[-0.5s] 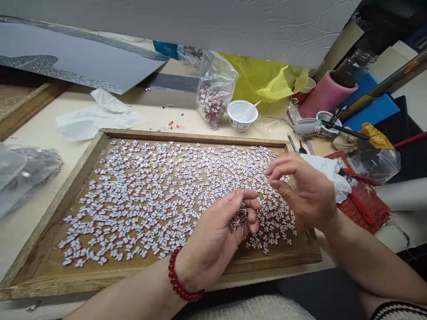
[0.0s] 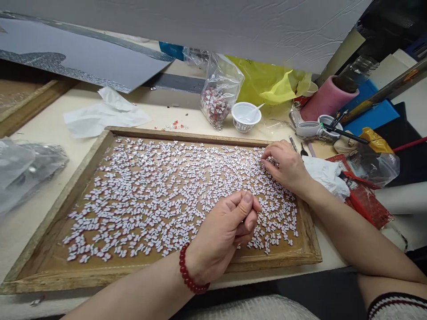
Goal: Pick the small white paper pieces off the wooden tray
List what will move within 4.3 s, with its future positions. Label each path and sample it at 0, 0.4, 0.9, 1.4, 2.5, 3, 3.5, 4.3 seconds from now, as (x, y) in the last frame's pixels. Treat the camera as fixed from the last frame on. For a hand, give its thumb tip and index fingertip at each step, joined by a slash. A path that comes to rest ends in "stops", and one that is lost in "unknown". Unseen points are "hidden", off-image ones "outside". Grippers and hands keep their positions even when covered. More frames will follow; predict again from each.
bunch of small metal pins: (244, 211) (245, 207) (243, 224) hidden hidden hidden (241, 227) hidden
left hand: (254, 194)/(259, 213) (262, 202)/(267, 205) (257, 194)/(255, 229) (264, 200)/(262, 227) (265, 201)/(268, 242) (257, 196)/(254, 234) (253, 193)/(250, 224) (262, 201)/(259, 230)
right hand: (265, 159)/(264, 161) (268, 159)/(267, 162) (268, 158)/(265, 162) (267, 159)/(267, 160) (261, 214)/(253, 210) (267, 175)/(267, 175) (260, 159)/(259, 162) (260, 160)/(260, 163)

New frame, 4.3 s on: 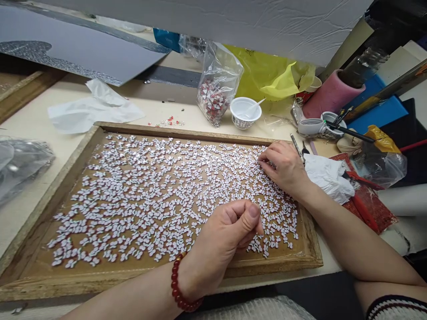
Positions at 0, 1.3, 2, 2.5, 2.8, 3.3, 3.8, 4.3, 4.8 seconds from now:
bunch of small metal pins: hidden hidden (237, 217) (241, 235) (241, 235) (240, 235) (240, 235) (234, 221) (230, 208)
left hand: (262, 204)/(259, 236) (249, 193)/(249, 216) (259, 202)/(261, 221) (256, 201)/(255, 232) (257, 203)/(256, 231) (257, 202)/(257, 229) (256, 202)/(257, 228) (253, 198)/(252, 233) (244, 190)/(243, 208)
right hand: (261, 159)/(260, 162) (258, 205)/(257, 206) (249, 158)/(249, 161) (250, 156)/(249, 160) (250, 157)/(249, 161) (250, 157)/(249, 160) (249, 156)/(250, 161) (248, 159)/(248, 160) (247, 204)/(247, 199)

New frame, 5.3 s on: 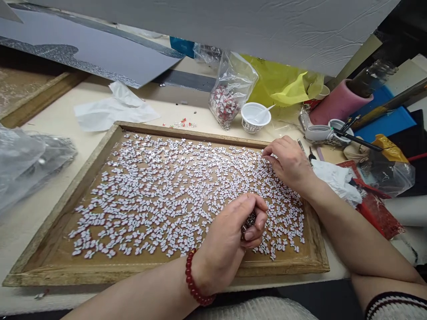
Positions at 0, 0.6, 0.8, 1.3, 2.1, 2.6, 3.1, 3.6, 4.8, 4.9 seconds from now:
bunch of small metal pins: (248, 223) (249, 225) (249, 225) (250, 226) (250, 226) (250, 226) (248, 225) (239, 214) (244, 210) (244, 211)
left hand: (258, 198)/(266, 211) (261, 199)/(266, 215) (262, 199)/(267, 216) (261, 200)/(267, 217) (261, 199)/(268, 218) (261, 200)/(267, 217) (259, 199)/(265, 214) (241, 191)/(246, 193) (262, 195)/(265, 200) (261, 195)/(264, 200)
right hand: (267, 153)/(264, 158) (262, 157)/(262, 160) (262, 158)/(262, 159) (258, 160)/(258, 163) (258, 158)/(258, 162) (258, 157)/(257, 162) (260, 158)/(258, 157) (254, 224)/(247, 223) (263, 193)/(260, 196) (261, 195)/(259, 198)

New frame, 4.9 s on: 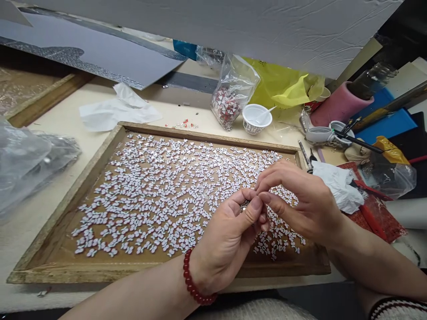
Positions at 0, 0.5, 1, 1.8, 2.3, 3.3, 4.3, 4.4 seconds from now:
bunch of small metal pins: (246, 211) (249, 216) (252, 223) (251, 228) stops
left hand: (262, 195)/(266, 200) (253, 192)/(264, 197) (261, 197)/(264, 207) (274, 207)/(271, 215) (262, 197)/(261, 226) stops
right hand: (262, 195)/(260, 198) (269, 179)/(270, 182) (268, 154)/(266, 156) (271, 150)/(270, 152) (270, 152)/(269, 154) (268, 161)/(267, 164) stops

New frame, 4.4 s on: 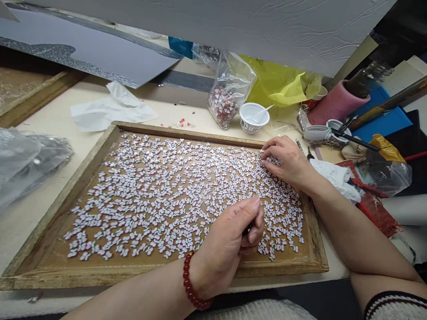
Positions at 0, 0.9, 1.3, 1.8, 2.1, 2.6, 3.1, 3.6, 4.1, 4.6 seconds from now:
bunch of small metal pins: (248, 230) (247, 231) (247, 230) (245, 218) (244, 210) hidden hidden hidden hidden hidden
left hand: (261, 199)/(259, 227) (260, 199)/(259, 226) (260, 198)/(260, 225) (257, 192)/(254, 213) (261, 196)/(258, 215) (263, 204)/(274, 208) (269, 203)/(263, 220) (274, 206)/(264, 226) (286, 224)/(267, 245) (282, 215)/(274, 241)
right hand: (264, 161)/(263, 161) (261, 159)/(260, 163) (262, 160)/(260, 162) (263, 214)/(263, 210) (266, 208)/(265, 208) (267, 162)/(266, 166) (263, 165)/(263, 167) (262, 165)/(262, 167) (265, 216)/(259, 219) (279, 227)/(279, 232)

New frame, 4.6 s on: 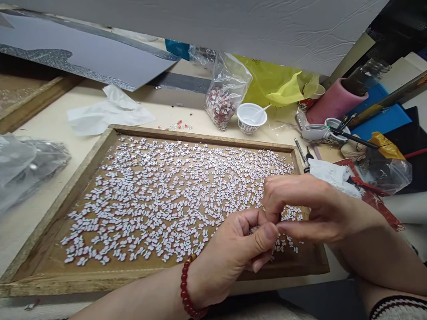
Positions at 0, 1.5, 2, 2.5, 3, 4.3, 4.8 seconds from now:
left hand: (280, 217)/(272, 243) (276, 213)/(270, 231) (273, 209)/(264, 232) (274, 212)/(264, 232) (275, 211)/(269, 228) (261, 201)/(255, 220) (252, 190)/(250, 212)
right hand: (276, 230)/(276, 234) (259, 161)/(259, 166) (259, 162)/(258, 165) (258, 162)/(259, 165) (259, 162)/(259, 165) (258, 224)/(257, 215) (254, 203)/(254, 206)

